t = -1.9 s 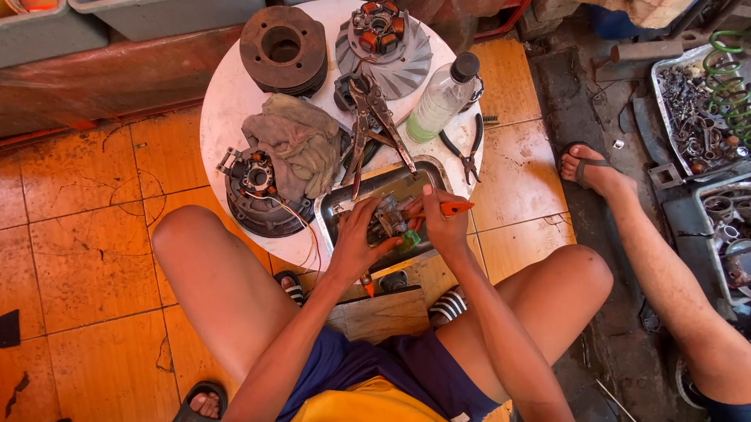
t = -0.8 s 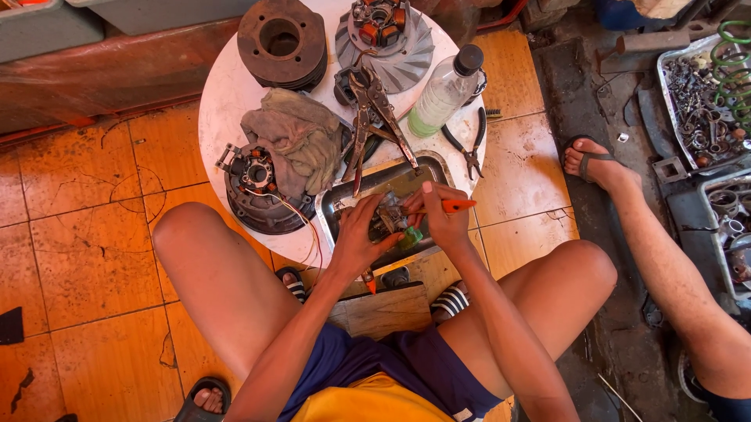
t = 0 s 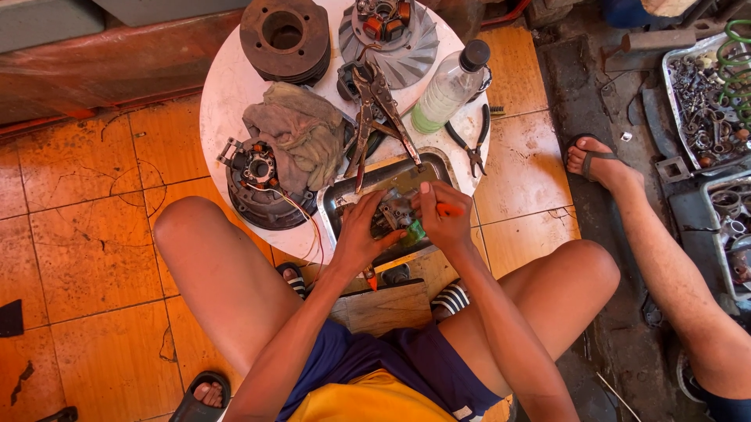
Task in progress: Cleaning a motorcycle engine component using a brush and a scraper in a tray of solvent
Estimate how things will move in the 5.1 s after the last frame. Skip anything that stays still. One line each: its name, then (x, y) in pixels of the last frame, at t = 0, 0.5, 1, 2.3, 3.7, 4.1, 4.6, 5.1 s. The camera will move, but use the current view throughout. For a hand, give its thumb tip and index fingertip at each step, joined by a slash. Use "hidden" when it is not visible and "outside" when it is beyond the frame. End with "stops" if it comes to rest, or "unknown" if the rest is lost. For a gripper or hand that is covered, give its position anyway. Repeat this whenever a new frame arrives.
orange-handled paintbrush: (438, 207) (443, 214) (440, 217) (440, 212) (448, 205) (451, 229) (441, 250) (439, 257)
left hand: (406, 234)/(386, 191) (407, 235)/(388, 190) (408, 234)/(387, 189) (406, 235)/(391, 191) (382, 232)/(389, 195) (382, 228)/(389, 203) (385, 227)/(391, 204) (387, 230)/(392, 211)
right hand: (427, 185)/(413, 205) (430, 188)/(417, 212) (425, 193)/(416, 223) (425, 189)/(421, 223) (441, 192)/(437, 203) (434, 210)/(424, 230) (427, 228)/(417, 235) (425, 236)/(414, 240)

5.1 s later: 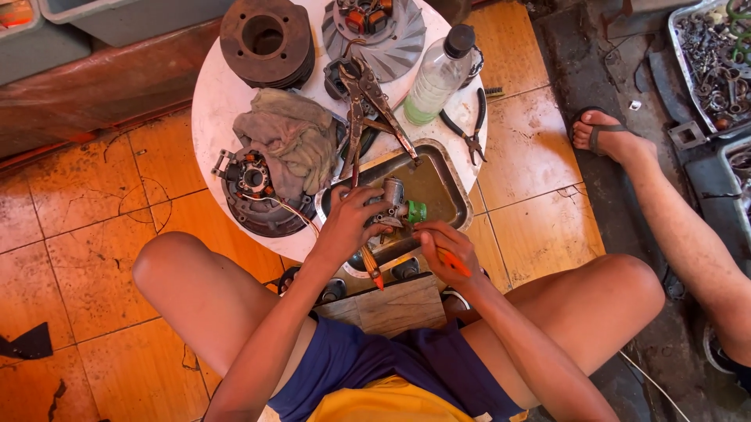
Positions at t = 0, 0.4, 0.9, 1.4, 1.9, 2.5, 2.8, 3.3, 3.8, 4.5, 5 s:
metal carburetor with green cap: (395, 207) (395, 207) (394, 207) (396, 207) (396, 206) (397, 206) (396, 207) (399, 205) (410, 205) (400, 184) (394, 182)
orange-handled paintbrush: (440, 252) (440, 251) (440, 256) (444, 256) (440, 253) (461, 218) (463, 220) (475, 207) (493, 195) (474, 194) (458, 204)
left hand: (387, 228)/(390, 208) (388, 227)/(390, 210) (388, 227)/(391, 210) (386, 227)/(392, 210) (387, 226)/(392, 210) (381, 224)/(393, 210) (381, 226)/(391, 210) (389, 224)/(398, 211) (391, 201)/(408, 191) (378, 179)/(384, 162) (377, 174)/(386, 158)
right hand: (424, 232)/(413, 237) (427, 232)/(414, 238) (429, 233)/(413, 235) (431, 235)/(415, 239) (426, 234)/(415, 240) (452, 201)/(433, 217) (452, 197)/(434, 214) (471, 187)/(453, 201) (494, 174)/(468, 184) (463, 178)/(454, 188) (447, 187)/(440, 196)

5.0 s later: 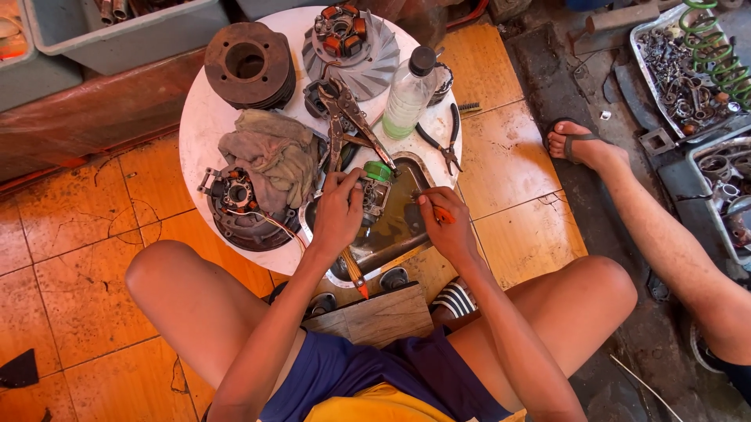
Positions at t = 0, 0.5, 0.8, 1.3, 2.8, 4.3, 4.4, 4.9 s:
metal carburetor with green cap: (373, 192) (375, 198) (384, 208) stops
orange-handled paintbrush: (434, 211) (453, 219) (436, 218) (428, 221) (429, 210) (422, 208) (420, 209) (426, 211)
left hand: (356, 185)/(364, 170) (394, 220)/(370, 182) (401, 232)/(384, 193) (402, 235)/(379, 198) (399, 239)/(388, 187) (395, 234)/(375, 169) stops
right hand: (422, 195)/(417, 204) (453, 199)/(426, 211) (425, 199)/(409, 216) (410, 200)/(401, 219) (414, 194)/(402, 209) (405, 187)/(398, 203) (404, 189)/(394, 207) (408, 194)/(399, 213)

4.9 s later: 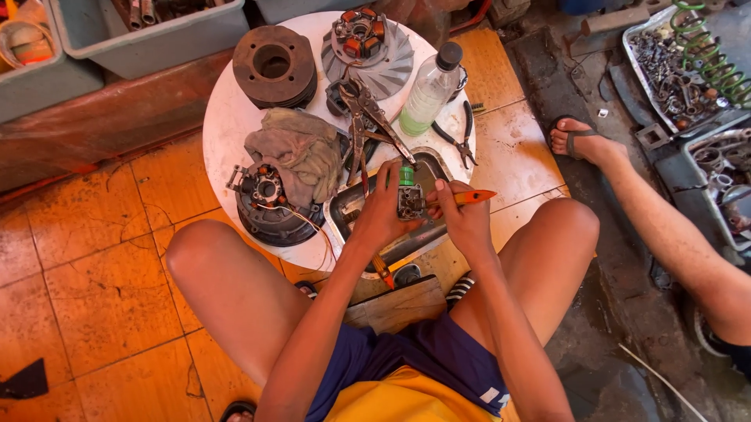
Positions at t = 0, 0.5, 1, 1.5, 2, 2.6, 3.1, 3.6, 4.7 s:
orange-handled paintbrush: (455, 199) (448, 211) (457, 225) (457, 217) (462, 214) (456, 215) (456, 213) (466, 212) (464, 203)
right hand: (438, 183)/(428, 202) (441, 189)/(421, 203) (454, 204)/(433, 210) (449, 195)/(432, 211) (453, 192)/(432, 209) (450, 193)/(430, 210) (448, 192)/(430, 207) (453, 190)/(438, 205) (452, 182)/(435, 200)

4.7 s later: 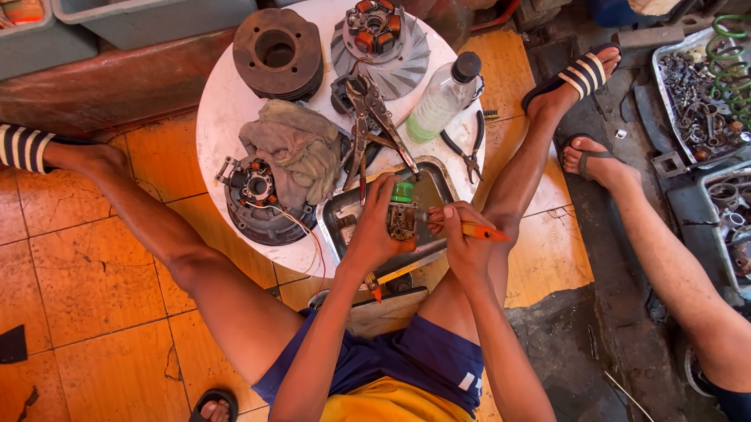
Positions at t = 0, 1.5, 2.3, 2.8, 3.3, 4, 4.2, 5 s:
right hand: (451, 204)/(432, 219) (435, 200)/(427, 223) (430, 204)/(427, 232) (436, 202)/(430, 227) (431, 204)/(425, 230) (445, 196)/(427, 216) (434, 201)/(419, 219) (458, 201)/(438, 219)

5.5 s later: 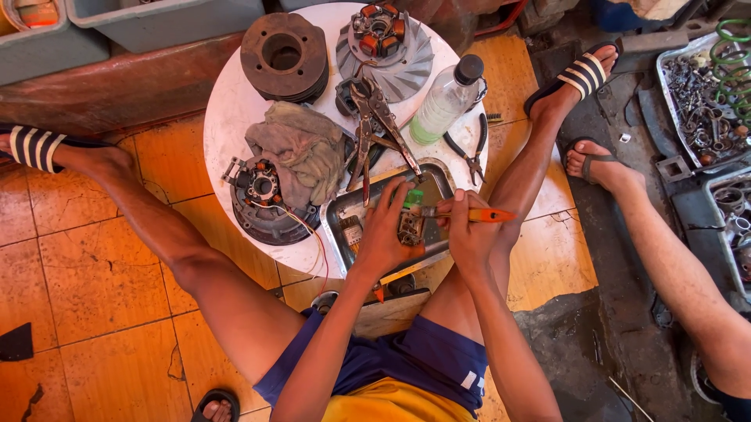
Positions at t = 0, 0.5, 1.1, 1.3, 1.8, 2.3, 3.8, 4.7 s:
orange-handled paintbrush: (464, 213) (462, 224) (459, 221) (458, 220) (459, 224) (466, 231) (457, 237) (470, 233)
right hand: (463, 192)/(441, 212) (458, 202)/(439, 222) (449, 202)/(434, 226) (449, 202)/(433, 226) (445, 201)/(431, 225) (461, 207)/(441, 231) (442, 214)/(429, 219) (461, 206)/(442, 227)

